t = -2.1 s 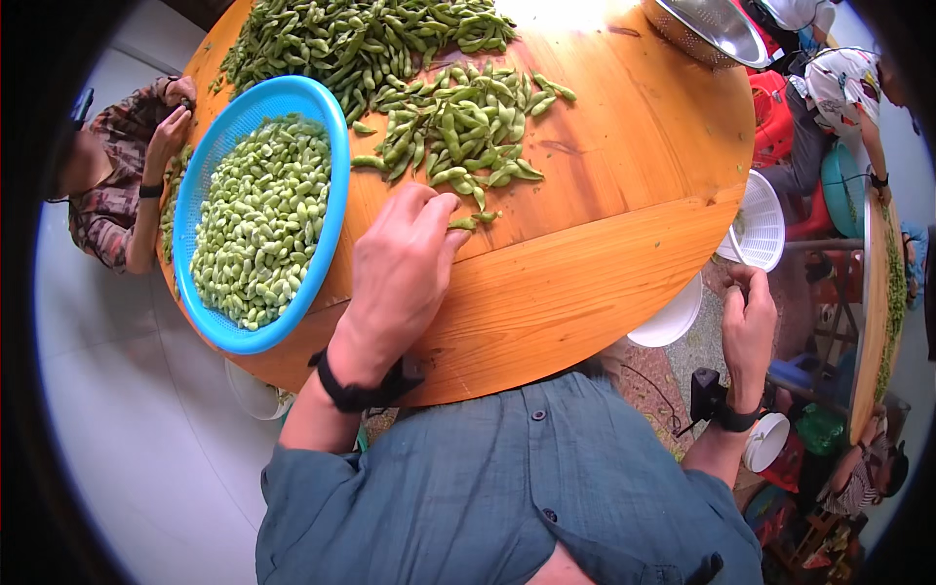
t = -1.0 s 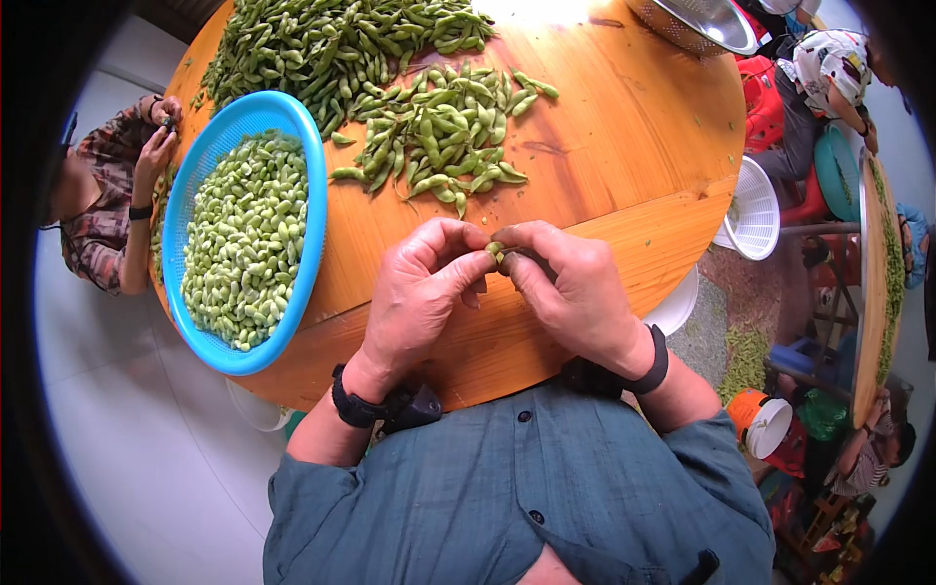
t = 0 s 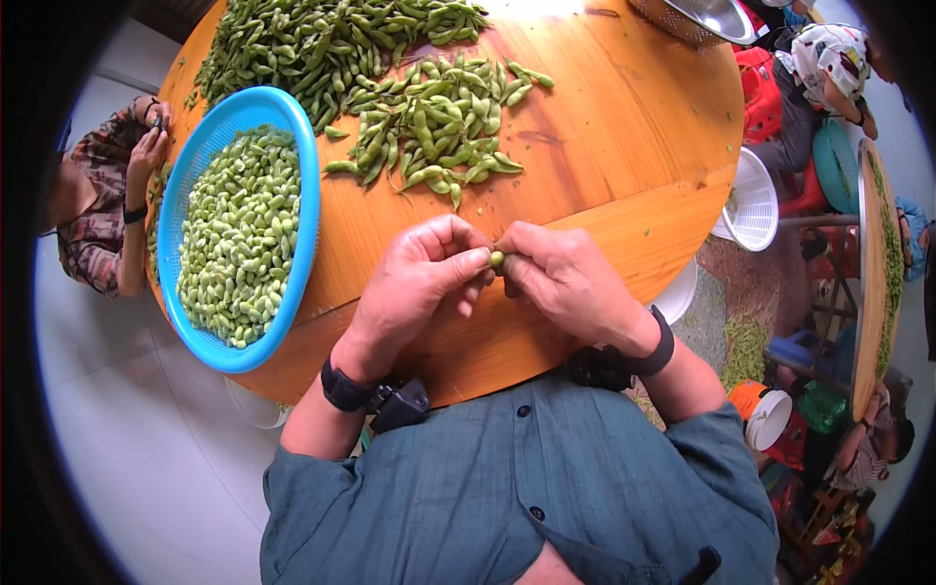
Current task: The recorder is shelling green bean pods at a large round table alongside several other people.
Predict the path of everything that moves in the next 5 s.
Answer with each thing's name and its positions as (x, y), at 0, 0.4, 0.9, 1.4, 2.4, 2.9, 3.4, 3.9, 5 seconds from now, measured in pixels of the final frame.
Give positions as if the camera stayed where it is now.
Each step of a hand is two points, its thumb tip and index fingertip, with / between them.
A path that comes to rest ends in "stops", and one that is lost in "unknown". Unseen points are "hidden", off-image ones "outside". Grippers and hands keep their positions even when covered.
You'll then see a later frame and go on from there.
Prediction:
small dark knife: hidden hidden hidden hidden (548, 298) (545, 284) (541, 270) (537, 255) hidden
green bean pod: (497, 259) (492, 259) (485, 231) (495, 251) (495, 237) (493, 233) (492, 249) (495, 240) (497, 253)
left hand: (486, 251)/(486, 251) (480, 244)/(479, 246) (476, 226)/(486, 226) (486, 249)/(488, 244) (491, 245)/(481, 236) (487, 233)/(486, 229) (458, 212)/(472, 212) (485, 226)/(475, 223) (318, 262)/(308, 240)
right hand: (512, 259)/(518, 264) (508, 262)/(507, 267) (491, 275)/(503, 275) (510, 251)/(504, 247) (503, 231)/(498, 238) (507, 235)/(505, 233) (515, 256)/(520, 245) (494, 258)/(506, 240) (539, 244)/(541, 229)

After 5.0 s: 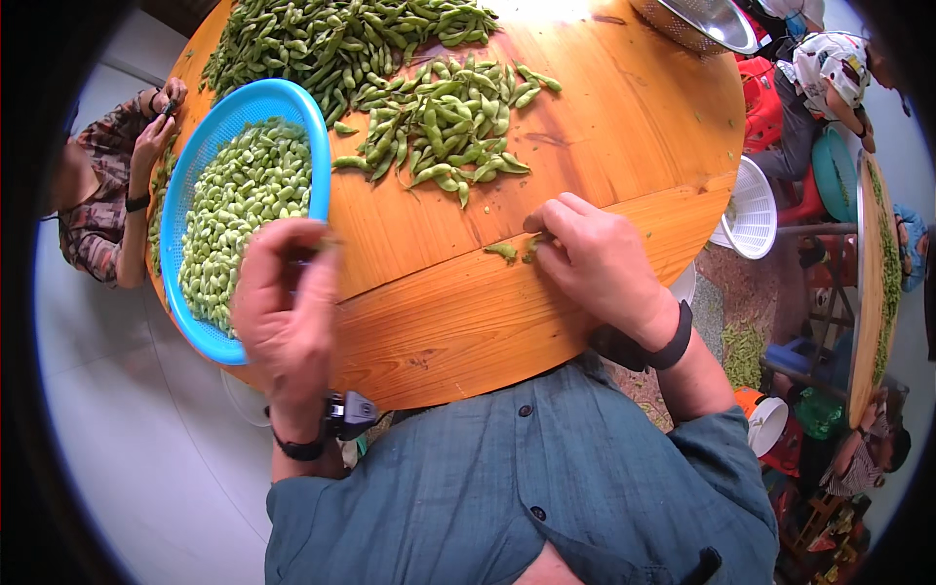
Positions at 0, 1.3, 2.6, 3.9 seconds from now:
green bean pod: hidden (424, 164) (518, 245) (514, 246)
left hand: (327, 252)/(318, 229) (427, 173)/(419, 159) (508, 255)/(505, 250) (508, 251)/(505, 250)
right hand: (545, 244)/(547, 229) (554, 253)/(543, 240) (537, 247)/(537, 237) (528, 252)/(524, 252)

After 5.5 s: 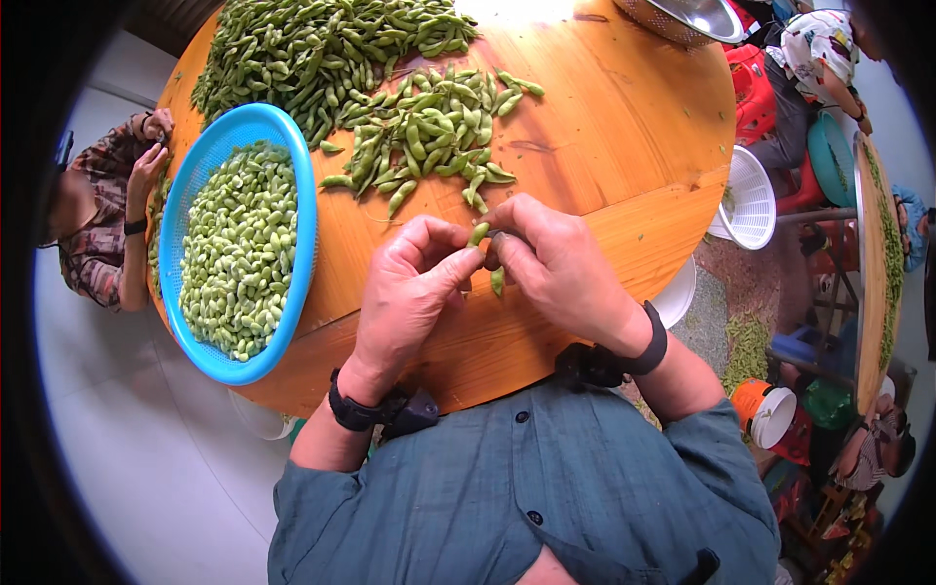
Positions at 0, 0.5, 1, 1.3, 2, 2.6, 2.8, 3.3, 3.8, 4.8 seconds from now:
small dark knife: (497, 237) (503, 242) hidden hidden hidden (554, 312) (552, 310) (546, 306) (533, 282) (508, 235)
green bean pod: (478, 235) (482, 239) (488, 244) (489, 249) (491, 253) (490, 254) (486, 240) (472, 244) (469, 248) (479, 243)
left hand: (475, 250)/(473, 242) (484, 256)/(477, 247) (482, 253)/(474, 253) (483, 266)/(474, 262) (483, 268)/(479, 252) (491, 276)/(463, 260) (483, 260)/(470, 250) (466, 245)/(469, 247) (460, 239)/(473, 249) (477, 253)/(473, 245)
right hand: (502, 233)/(496, 227) (505, 244)/(497, 239) (504, 242)/(499, 232) (505, 250)/(501, 243) (511, 255)/(504, 255) (501, 257)/(500, 266) (501, 245)/(498, 249) (491, 246)/(485, 257) (476, 250)/(487, 259) (480, 236)/(497, 227)

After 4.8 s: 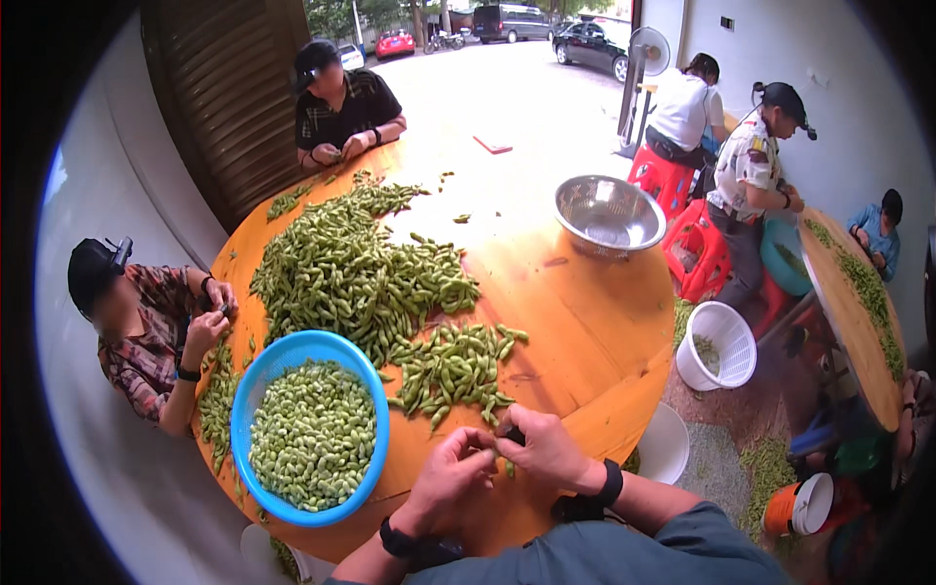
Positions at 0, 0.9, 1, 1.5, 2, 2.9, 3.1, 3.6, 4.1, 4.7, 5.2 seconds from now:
small dark knife: (513, 436) (540, 445) (547, 437) (622, 415) (659, 438) (521, 439) (518, 437) (519, 437) hidden hidden (530, 440)
green bean pod: (510, 468) (510, 468) (510, 468) (554, 458) hidden hidden hidden hidden hidden hidden hidden
green bean pod: (494, 443) (525, 463) (527, 461) (556, 455) hidden hidden hidden hidden hidden hidden hidden
left hand: (493, 450)/(490, 445) (324, 436)/(324, 423) (368, 459)/(362, 447) (552, 467)/(546, 442) (537, 423)/(526, 414) (484, 438)/(486, 436) (496, 444)/(494, 442) (500, 444)/(498, 445) (499, 448)/(499, 454) (491, 441)/(495, 446) (492, 441)/(498, 449)
right hand: (494, 438)/(506, 431) (523, 450)/(520, 439) (527, 444)/(526, 428) (601, 419)/(597, 412) (649, 402)/(639, 390) (510, 442)/(504, 429) (509, 437)/(504, 427) (513, 438)/(508, 429) (514, 442)/(511, 438) (511, 445)/(511, 443) (501, 450)/(501, 441)

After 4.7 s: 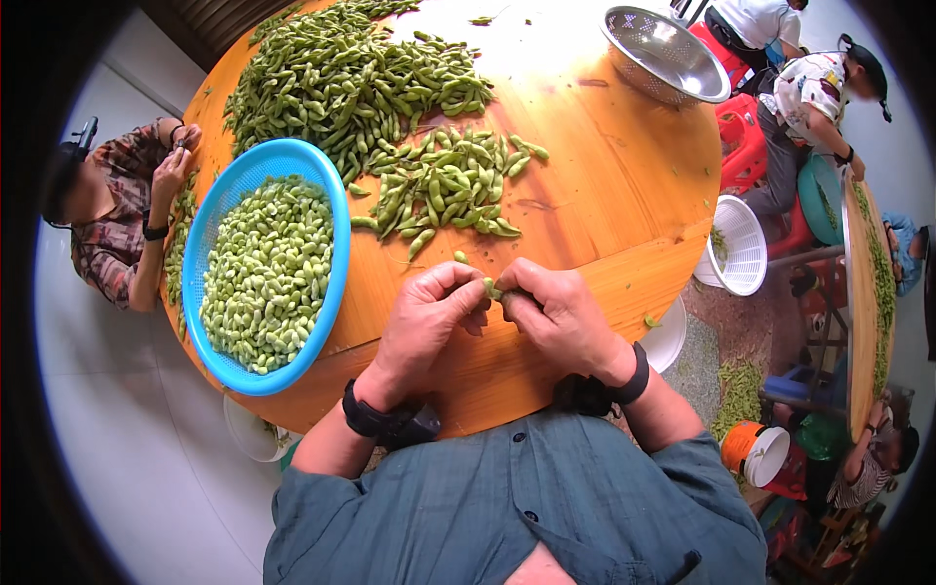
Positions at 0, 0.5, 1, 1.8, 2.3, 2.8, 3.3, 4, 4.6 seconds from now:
small dark knife: hidden (534, 292) (531, 300) (533, 299) (638, 298) (692, 341) (548, 301) (534, 297) hidden
green bean pod: (491, 288) (492, 295) (493, 300) (497, 299) (606, 303) (673, 343) hidden hidden hidden
green bean pod: (461, 257) (461, 257) (461, 257) (461, 257) (461, 257) (467, 271) (511, 286) (514, 294) (508, 304)
left hand: (484, 285)/(488, 292) (485, 285)/(491, 297) (485, 281)/(496, 304) (490, 278)/(497, 303) (281, 282)/(278, 268) (450, 274)/(459, 251) (502, 294)/(501, 288) (510, 307)/(497, 301) (499, 300)/(497, 293)
right hand: (509, 294)/(508, 292) (495, 299)/(496, 288) (501, 299)/(504, 286) (505, 298)/(520, 294) (621, 302)/(624, 295) (687, 342)/(687, 332) (544, 300)/(536, 272) (526, 299)/(524, 286) (522, 308)/(519, 309)

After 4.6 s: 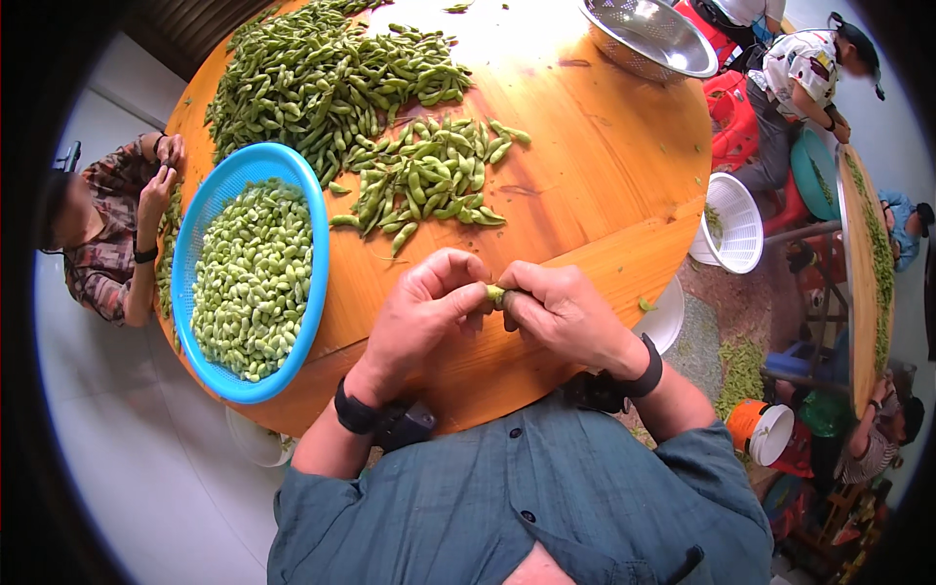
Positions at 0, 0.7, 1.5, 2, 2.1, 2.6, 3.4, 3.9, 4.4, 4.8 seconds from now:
small dark knife: hidden hidden (535, 318) (538, 318) (539, 319) (572, 277) (519, 305) (531, 301) stops
green bean pod: (494, 295) (482, 283) (494, 284) (496, 284) (496, 285) (472, 278) (496, 291) (497, 303) (500, 292) (490, 285)
left hand: (485, 292)/(484, 285) (471, 277)/(476, 274) (491, 301)/(484, 288) (493, 294)/(494, 287) (491, 290)/(495, 286) (459, 273)/(478, 268) (486, 296)/(491, 283) (494, 316)/(493, 298) (491, 303)/(489, 291) (477, 277)/(492, 279)
right hand: (510, 298)/(507, 299) (503, 287)/(503, 274) (508, 277)/(508, 263) (513, 280)/(512, 267) (514, 280)/(513, 266) (555, 293)/(549, 282) (497, 306)/(515, 301) (500, 311)/(503, 321) (511, 299)/(507, 302) (507, 292)/(513, 293)

